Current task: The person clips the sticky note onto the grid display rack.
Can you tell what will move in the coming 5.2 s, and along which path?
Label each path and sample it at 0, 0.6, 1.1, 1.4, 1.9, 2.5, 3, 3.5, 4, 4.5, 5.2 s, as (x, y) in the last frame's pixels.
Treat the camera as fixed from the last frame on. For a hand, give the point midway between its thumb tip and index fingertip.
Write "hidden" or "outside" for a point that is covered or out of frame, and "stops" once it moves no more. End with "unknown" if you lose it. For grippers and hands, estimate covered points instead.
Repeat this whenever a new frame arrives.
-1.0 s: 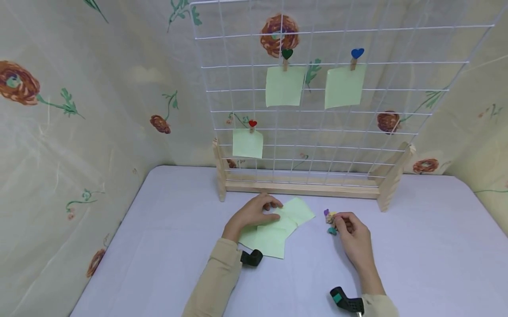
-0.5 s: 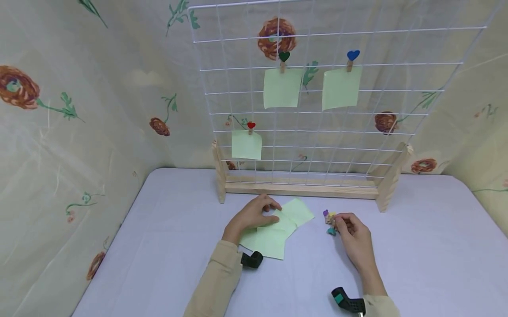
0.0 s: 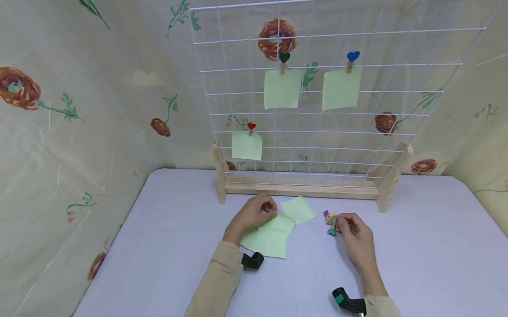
light green sticky note: (279, 224) (278, 216) (277, 204) (275, 203) (274, 199) (273, 198) (274, 196) (277, 194) (283, 189) (288, 184) (289, 174)
teal heart clothespin: (337, 224) (337, 224) (337, 224) (337, 224) (337, 224) (338, 222) (339, 220) (345, 215) (340, 214) (341, 213) (339, 208)
left hand: (284, 209) (281, 202) (277, 192) (276, 189) (275, 185) (276, 182) (277, 180) (279, 177) (283, 173) (286, 171) (289, 165)
right hand: (342, 213) (346, 212) (349, 212) (350, 212) (347, 213) (341, 215) (345, 214) (347, 209) (344, 208) (345, 207) (341, 203)

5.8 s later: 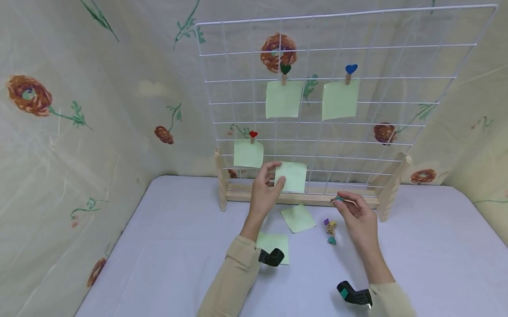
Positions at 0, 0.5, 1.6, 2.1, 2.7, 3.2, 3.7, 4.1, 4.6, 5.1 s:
light green sticky note: (291, 177) (293, 174) (295, 168) (295, 166) (296, 163) (298, 161) (297, 159) (295, 156) stops
teal heart clothespin: (337, 200) (331, 188) (328, 170) (322, 166) (319, 160) (316, 157) (317, 153) (316, 150) (315, 145) (311, 141)
left hand: (290, 170) (292, 167) (294, 163) (293, 162) (295, 158) (296, 156) (295, 154) stops
right hand: (341, 196) (336, 186) (334, 170) (329, 166) (325, 160) (323, 157) (322, 154) (322, 152) (321, 147) (318, 143)

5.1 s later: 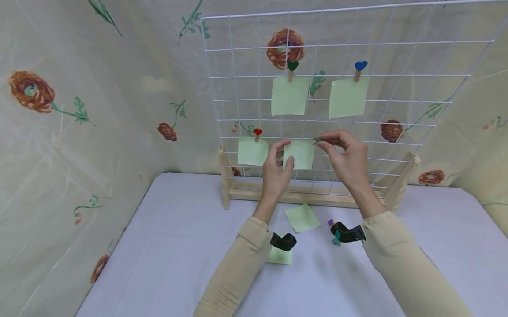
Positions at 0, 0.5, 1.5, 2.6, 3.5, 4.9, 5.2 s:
left hand: (298, 150) (298, 149) (298, 150) (297, 150) (298, 150) (293, 159) (294, 162)
right hand: (324, 142) (321, 140) (316, 139) (315, 139) (314, 134) (322, 135) (324, 137)

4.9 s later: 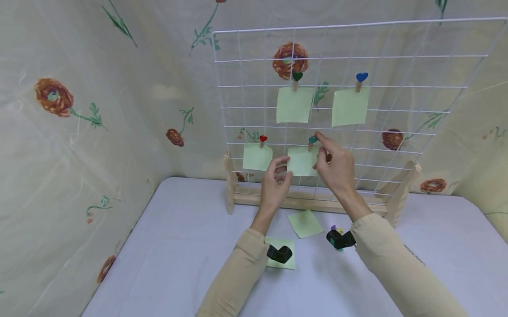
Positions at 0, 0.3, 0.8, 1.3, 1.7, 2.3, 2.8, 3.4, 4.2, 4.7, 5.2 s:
left hand: (297, 165) (297, 167) (299, 171) (295, 179) (291, 187) (278, 201) (267, 212) (270, 222) (273, 232) (272, 232) (271, 229)
right hand: (325, 142) (327, 143) (332, 159) (337, 176) (341, 186) (348, 200) (350, 213) (352, 228) (350, 234) stops

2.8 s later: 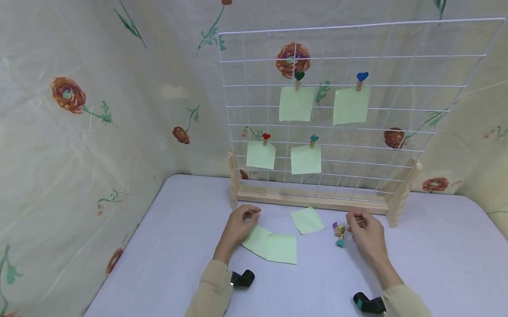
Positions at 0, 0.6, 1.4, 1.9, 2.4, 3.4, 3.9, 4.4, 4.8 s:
light green sticky note: (257, 241) (257, 241) (261, 241) (262, 240) (262, 235) (259, 220) (258, 216) stops
light green sticky note: (283, 248) (283, 248) (283, 248) (284, 248) (285, 242) (284, 236) stops
left hand: (270, 209) (272, 219) (275, 228) (274, 229) (274, 225) (264, 211) (262, 209) stops
right hand: (351, 211) (353, 226) (351, 231) (350, 232) (350, 232) (350, 232) (349, 232) (345, 235) (344, 237)

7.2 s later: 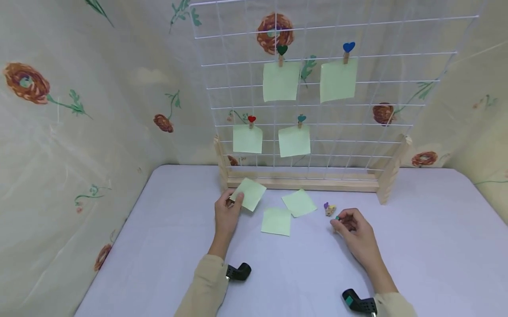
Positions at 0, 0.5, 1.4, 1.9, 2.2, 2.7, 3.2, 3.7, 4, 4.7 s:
light green sticky note: (249, 194) (262, 193) (278, 190) (291, 188) (296, 187) (305, 184) (311, 181) (320, 176) (323, 171) (330, 163)
teal heart clothespin: (337, 218) (337, 219) (342, 213) (344, 211) (341, 210) (352, 203) (353, 197) (356, 184) (357, 175) (357, 168)
left hand: (253, 190) (265, 189) (279, 188) (292, 184) (296, 184) (304, 181) (310, 178) (317, 176) (321, 173) (328, 167)
right hand: (339, 214) (339, 214) (344, 208) (348, 204) (347, 204) (356, 199) (359, 193) (361, 181) (363, 173) (366, 166)

